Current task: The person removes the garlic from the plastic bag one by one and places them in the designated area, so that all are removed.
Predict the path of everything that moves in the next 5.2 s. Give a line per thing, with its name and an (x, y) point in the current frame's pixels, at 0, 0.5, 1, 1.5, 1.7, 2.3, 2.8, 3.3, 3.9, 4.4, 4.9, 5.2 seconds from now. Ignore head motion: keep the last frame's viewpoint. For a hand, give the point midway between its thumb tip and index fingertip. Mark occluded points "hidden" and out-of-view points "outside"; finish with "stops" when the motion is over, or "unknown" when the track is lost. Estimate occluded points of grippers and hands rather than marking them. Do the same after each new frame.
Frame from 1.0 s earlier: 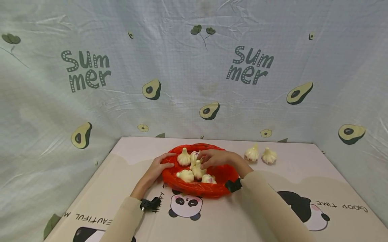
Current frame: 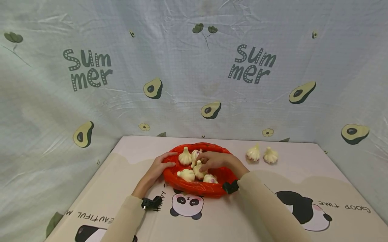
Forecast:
white garlic bulb: (200, 171) (200, 169) (201, 166) (203, 164) (205, 162) (208, 159) (213, 157) (223, 157) (237, 160) (242, 159) (248, 154) (252, 153)
right hand: (195, 168) (195, 165) (196, 162) (198, 159) (199, 158) (203, 158) (208, 159) (218, 159) (231, 162) (236, 161) (241, 156) (245, 154)

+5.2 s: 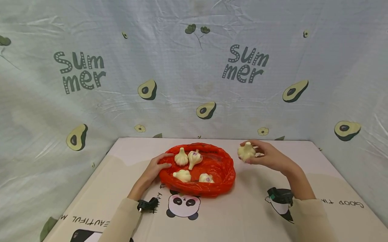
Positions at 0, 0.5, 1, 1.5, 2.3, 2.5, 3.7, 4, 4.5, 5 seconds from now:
white garlic bulb: (247, 152) (254, 149) (260, 147) (266, 145) (273, 144) (274, 144) (287, 145) (287, 147) (288, 150) (288, 152)
right hand: (240, 153) (247, 150) (254, 147) (260, 145) (267, 144) (268, 143) (281, 146) (282, 147) (283, 150) (285, 152)

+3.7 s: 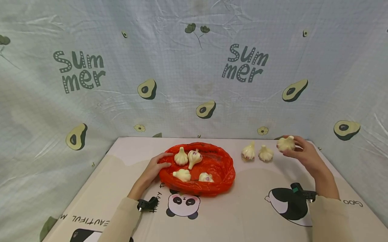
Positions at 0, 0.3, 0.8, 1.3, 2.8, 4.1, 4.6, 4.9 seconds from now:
white garlic bulb: (286, 145) (287, 146) (287, 149) (288, 151) (285, 152) stops
right hand: (280, 145) (281, 146) (282, 149) (285, 152) (286, 154) (288, 153) (290, 146) (288, 141)

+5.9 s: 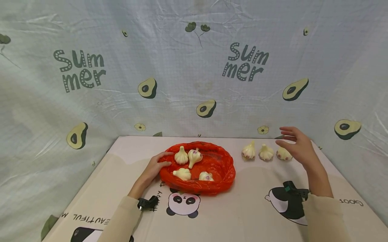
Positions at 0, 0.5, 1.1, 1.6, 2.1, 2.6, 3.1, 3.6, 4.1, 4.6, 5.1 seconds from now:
right hand: (275, 134) (270, 133) (260, 134) (247, 138) (226, 147) (205, 161) (198, 170) (199, 175) stops

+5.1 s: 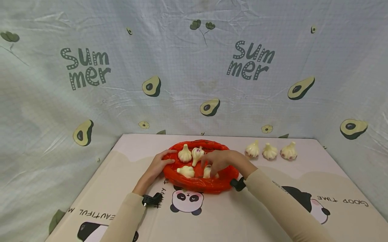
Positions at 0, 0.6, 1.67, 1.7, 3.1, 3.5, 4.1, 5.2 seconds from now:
white garlic bulb: (210, 173) (209, 171) (209, 170) (209, 170) (211, 169) (212, 167) (214, 162) (220, 161)
right hand: (204, 174) (205, 174) (203, 173) (203, 173) (207, 173) (206, 170) (208, 165) (214, 164)

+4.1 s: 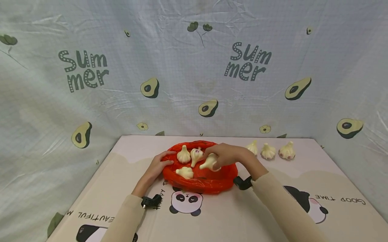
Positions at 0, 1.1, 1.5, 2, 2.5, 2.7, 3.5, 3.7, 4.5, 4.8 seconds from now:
white garlic bulb: (213, 163) (218, 162) (221, 162) (225, 162) (228, 165) (229, 164) (233, 162) (236, 160) (245, 157) (248, 156)
right hand: (207, 165) (212, 165) (216, 164) (219, 163) (222, 165) (223, 165) (227, 162) (230, 160) (239, 156) (242, 155)

